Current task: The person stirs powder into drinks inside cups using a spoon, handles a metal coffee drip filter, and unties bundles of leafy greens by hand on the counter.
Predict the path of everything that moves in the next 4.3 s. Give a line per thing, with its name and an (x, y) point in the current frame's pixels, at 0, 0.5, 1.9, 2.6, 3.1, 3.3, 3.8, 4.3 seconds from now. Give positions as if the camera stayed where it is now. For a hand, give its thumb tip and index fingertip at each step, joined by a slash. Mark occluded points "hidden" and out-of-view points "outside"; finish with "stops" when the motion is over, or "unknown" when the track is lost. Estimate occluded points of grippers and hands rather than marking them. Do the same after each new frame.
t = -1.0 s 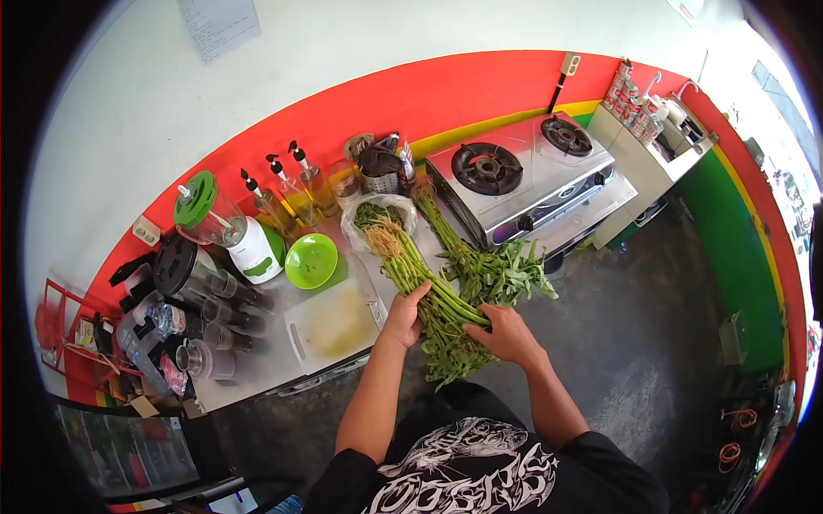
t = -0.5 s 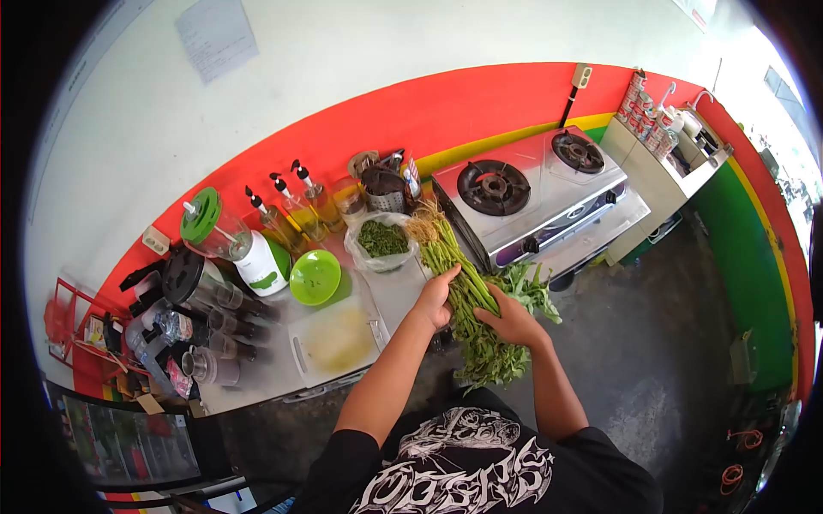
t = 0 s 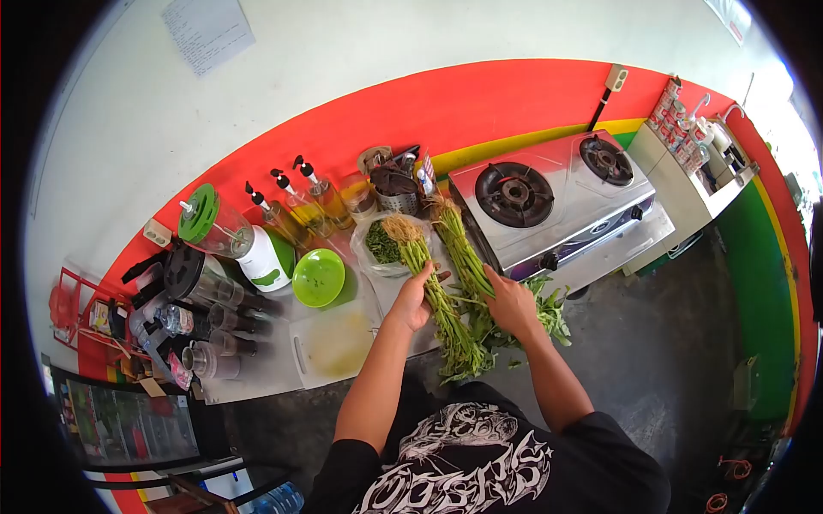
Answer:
bundle of leafy greens with pale roots: (436, 298) (410, 291) (432, 293) (420, 289) (430, 285) (425, 281) (423, 285) (452, 279)
thin bundle tie: hidden hidden hidden (424, 306) (423, 293) (419, 290) (416, 288) hidden
left hand: (428, 261)/(440, 265) (395, 249)/(411, 256) (418, 295)/(410, 278) (416, 315)/(410, 313) (410, 292)/(405, 292) (411, 295)/(408, 292) (407, 287)/(406, 295) (417, 289)/(419, 291)
right hand: (485, 295)/(487, 264) (470, 292)/(482, 265) (442, 315)/(440, 297) (434, 323)/(433, 302) (435, 313)/(441, 290) (431, 308)/(437, 284) (428, 308)/(434, 283) (451, 296)/(457, 275)

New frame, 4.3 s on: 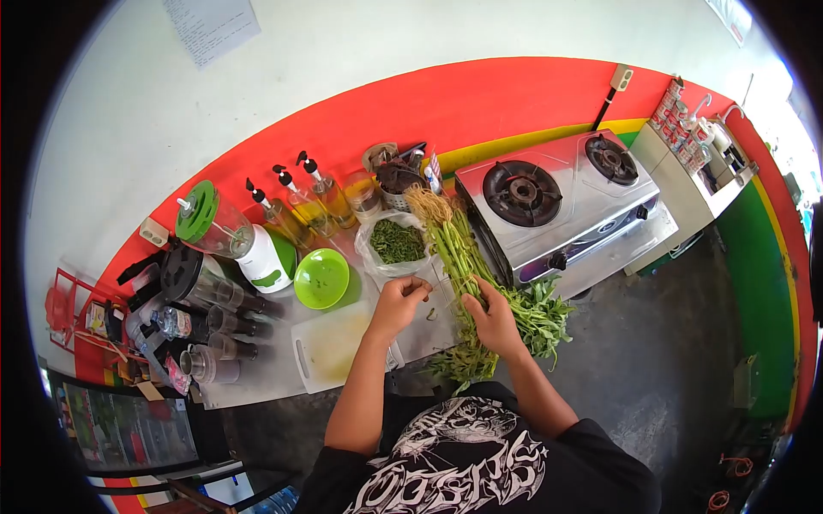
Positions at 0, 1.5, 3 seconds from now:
left hand: (428, 290)/(430, 292) (452, 243)/(447, 252) (440, 252)/(443, 243)
right hand: (464, 296)/(469, 275) (467, 290)/(476, 268) (451, 263)/(456, 225)

